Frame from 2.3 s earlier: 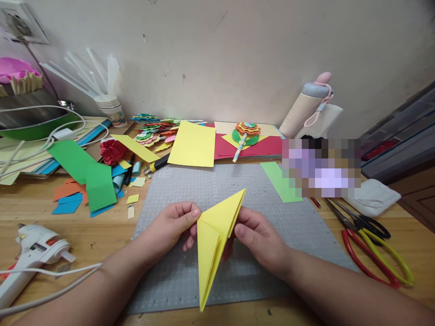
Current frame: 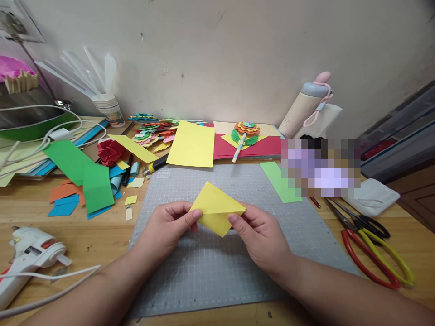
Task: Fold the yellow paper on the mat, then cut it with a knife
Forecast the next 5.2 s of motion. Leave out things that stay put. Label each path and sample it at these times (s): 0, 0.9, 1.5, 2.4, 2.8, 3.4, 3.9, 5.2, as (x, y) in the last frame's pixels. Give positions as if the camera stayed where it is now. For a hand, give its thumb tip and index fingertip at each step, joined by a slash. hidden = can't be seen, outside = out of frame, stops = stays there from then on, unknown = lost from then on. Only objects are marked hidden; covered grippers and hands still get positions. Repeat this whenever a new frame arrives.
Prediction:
folded yellow paper: (215, 209) (213, 231) (212, 230) (210, 240) (211, 243) (214, 246) (213, 252) (209, 256)
left hand: (204, 211)/(200, 221) (205, 222)/(199, 226) (201, 217)/(203, 223) (208, 224)/(204, 223) (208, 227)/(207, 232) (210, 232)/(201, 230) (211, 232)/(203, 231) (211, 227)/(201, 232)
right hand: (229, 215)/(215, 207) (219, 229)/(217, 241) (220, 230)/(214, 238) (218, 229)/(213, 240) (218, 231)/(218, 246) (219, 233)/(221, 251) (221, 225)/(217, 245) (216, 232)/(211, 240)

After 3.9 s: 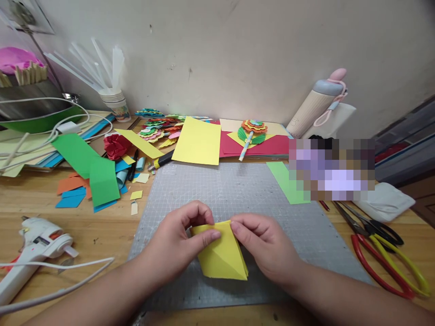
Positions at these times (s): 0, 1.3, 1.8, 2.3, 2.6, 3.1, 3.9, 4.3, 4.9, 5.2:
folded yellow paper: (220, 251) (216, 254) (218, 263) (217, 266) (219, 252) (219, 238) (214, 242) (210, 246) (209, 241) (209, 232)
left hand: (219, 230)/(210, 229) (219, 226)/(208, 230) (220, 235)/(213, 237) (221, 237)/(208, 248) (219, 231)/(210, 245) (221, 231)/(214, 235) (204, 215)/(190, 233) (209, 213)/(207, 228) (214, 222)/(206, 232) (213, 227)/(207, 234)
right hand: (229, 223)/(225, 243) (224, 231)/(218, 238) (224, 240)/(228, 248) (223, 242)/(224, 254) (230, 231)/(232, 242) (241, 226)/(239, 240) (233, 220)/(236, 235) (229, 223)/(239, 237) (225, 229)/(239, 239) (228, 228)/(241, 242)

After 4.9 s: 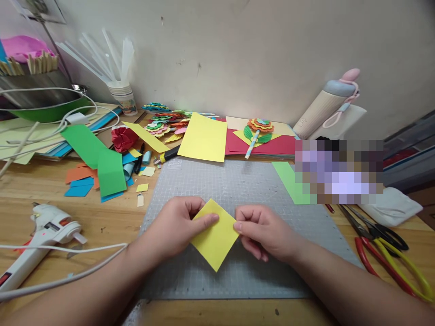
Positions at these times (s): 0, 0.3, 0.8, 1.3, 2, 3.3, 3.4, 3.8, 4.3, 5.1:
folded yellow paper: (214, 235) (214, 226) (219, 207) (227, 205) (228, 197) (220, 251) (221, 251) (225, 236) (233, 240) (223, 213)
left hand: (220, 216)/(211, 226) (219, 221)/(212, 228) (222, 209)/(226, 210) (227, 216)/(222, 230) (224, 215)/(211, 235) (225, 232)/(221, 243) (227, 234)/(225, 240) (225, 227)/(214, 239) (227, 232)/(209, 246) (214, 201)/(205, 213)
right hand: (231, 224)/(244, 234) (234, 223)/(246, 237) (244, 213)/(251, 234) (252, 220)/(254, 242) (254, 205)/(256, 225) (233, 234)/(235, 242) (237, 231)/(235, 241) (239, 221)/(235, 231) (234, 211)/(231, 211) (230, 215)/(229, 222)

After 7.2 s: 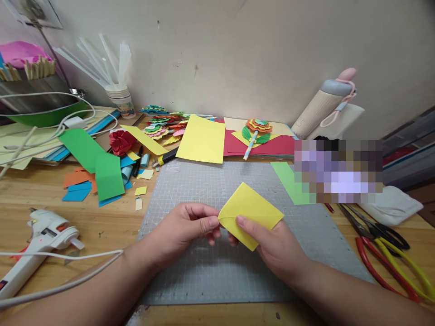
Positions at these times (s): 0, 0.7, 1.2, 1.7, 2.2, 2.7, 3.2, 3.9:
folded yellow paper: (249, 216) (251, 221) (248, 225) (248, 228) (246, 229) (238, 233) (241, 218) (228, 257)
left hand: (224, 221)/(227, 226) (227, 226)/(221, 233) (228, 227)/(221, 253) (229, 234)/(235, 258) (230, 232)/(228, 263) (220, 232)/(206, 262) (219, 219)/(213, 231) (220, 237)/(216, 244)
right hand: (237, 218)/(228, 219) (237, 227)/(228, 228) (236, 229)/(225, 230) (236, 232)/(227, 230) (235, 235)/(224, 235) (230, 236)/(217, 240) (235, 222)/(221, 221) (224, 231)/(230, 240)

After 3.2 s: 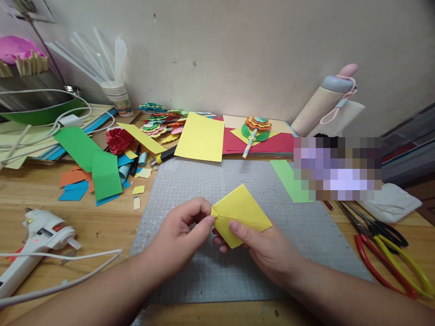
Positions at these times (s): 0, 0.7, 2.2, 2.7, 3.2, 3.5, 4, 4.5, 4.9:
folded yellow paper: (240, 216) (226, 256) (224, 275) (230, 283) (228, 223) (222, 204) (240, 211) (238, 206) (237, 201)
left hand: (217, 218)/(212, 230) (219, 236)/(214, 243) (223, 243)/(210, 251) (229, 240)/(216, 247) (207, 204)/(199, 220) (201, 197)/(196, 213) (224, 223)/(219, 244) (227, 227)/(223, 247) (228, 226)/(223, 240)
right hand: (233, 221)/(220, 220) (222, 230)/(229, 239) (220, 251)/(227, 252) (224, 251)/(230, 252) (238, 207)/(226, 212) (240, 205)/(232, 188) (229, 227)/(223, 218) (226, 231)/(223, 226) (225, 230)/(222, 225)

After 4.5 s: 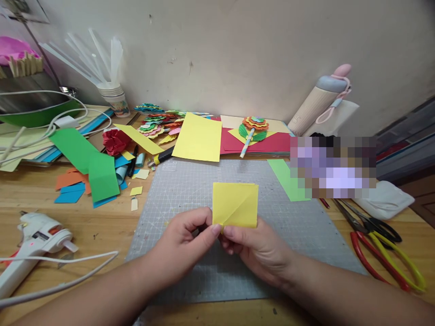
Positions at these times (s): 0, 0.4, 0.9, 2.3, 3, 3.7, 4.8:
folded yellow paper: (235, 206) (234, 201) (227, 201) (221, 210) (227, 197) (224, 208) (232, 226)
left hand: (225, 227)/(220, 246) (225, 225)/(220, 240) (226, 228)/(229, 244) (225, 235)/(223, 254) (209, 215)/(205, 202) (202, 204)/(197, 207) (218, 215)/(215, 198)
right hand: (223, 230)/(221, 226) (223, 230)/(220, 224) (221, 230)/(216, 231) (221, 235)/(221, 245) (224, 220)/(232, 238) (247, 193)/(239, 188) (229, 217)/(234, 195)

